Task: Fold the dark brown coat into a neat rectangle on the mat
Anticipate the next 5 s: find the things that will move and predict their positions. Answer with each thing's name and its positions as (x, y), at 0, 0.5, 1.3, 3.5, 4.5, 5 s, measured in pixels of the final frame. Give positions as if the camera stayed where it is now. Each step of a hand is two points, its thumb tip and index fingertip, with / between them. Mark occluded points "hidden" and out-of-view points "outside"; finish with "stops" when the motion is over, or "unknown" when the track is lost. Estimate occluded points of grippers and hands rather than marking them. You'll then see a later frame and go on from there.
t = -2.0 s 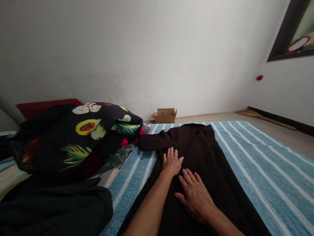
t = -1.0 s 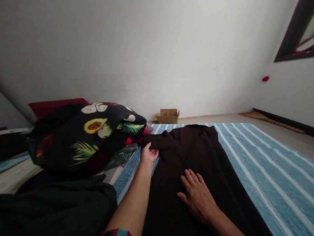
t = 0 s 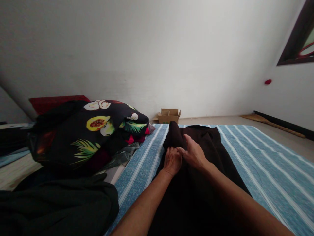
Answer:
dark brown coat: (196, 177) (192, 176) (211, 173) (215, 182) (212, 166) (210, 168)
left hand: (180, 154)/(182, 154) (161, 177)/(156, 172) (199, 205)/(194, 211) (199, 158)/(194, 150) (201, 163)/(193, 153) (202, 164)/(197, 155)
right hand: (180, 149)/(184, 136) (180, 137)/(177, 135) (199, 112)/(197, 112) (228, 138)/(233, 132) (190, 124)/(195, 125) (189, 125)/(189, 126)

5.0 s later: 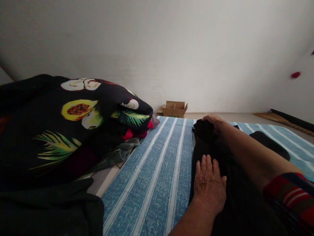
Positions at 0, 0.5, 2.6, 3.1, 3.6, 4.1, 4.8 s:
left hand: (226, 176)/(216, 160) (226, 177)/(214, 159) (226, 177)/(214, 161) (224, 176)/(210, 159) (223, 175)/(206, 160) stops
right hand: (202, 120)/(202, 122) (200, 121)/(200, 125) (201, 118)/(204, 117) (201, 120)/(202, 121) (201, 123)/(203, 121) (193, 136)/(195, 134) (192, 130)/(198, 128)

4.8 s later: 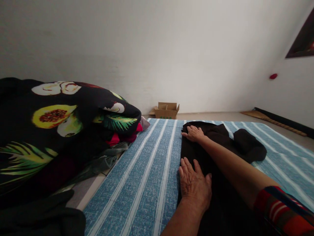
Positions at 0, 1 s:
dark brown coat: (220, 182) (214, 176)
left hand: (208, 173)/(194, 160) (200, 129)/(198, 126)
right hand: (182, 132)/(187, 130) (253, 137)/(259, 138)

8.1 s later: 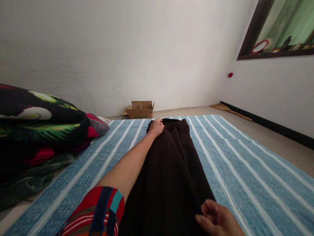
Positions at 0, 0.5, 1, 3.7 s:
dark brown coat: (169, 176) (173, 206) outside (176, 179)
left hand: (163, 126)/(164, 121) (153, 172)/(149, 175) (152, 227)/(146, 223) (171, 139)/(169, 136)

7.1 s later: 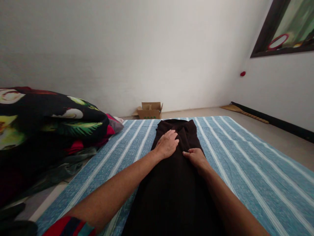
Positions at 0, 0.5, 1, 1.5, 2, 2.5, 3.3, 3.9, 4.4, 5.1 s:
dark brown coat: (176, 174) (177, 179) (180, 178) (182, 175) (181, 178) (181, 187) stops
left hand: (178, 140)/(179, 136) (181, 153)/(176, 142) (185, 176)/(179, 158) unknown
right hand: (183, 153)/(187, 158) (186, 151)/(187, 159) (182, 146)/(186, 154) (178, 139)/(180, 143) (178, 140)/(180, 140) (165, 150)/(169, 142) (166, 196)/(170, 173) outside outside outside

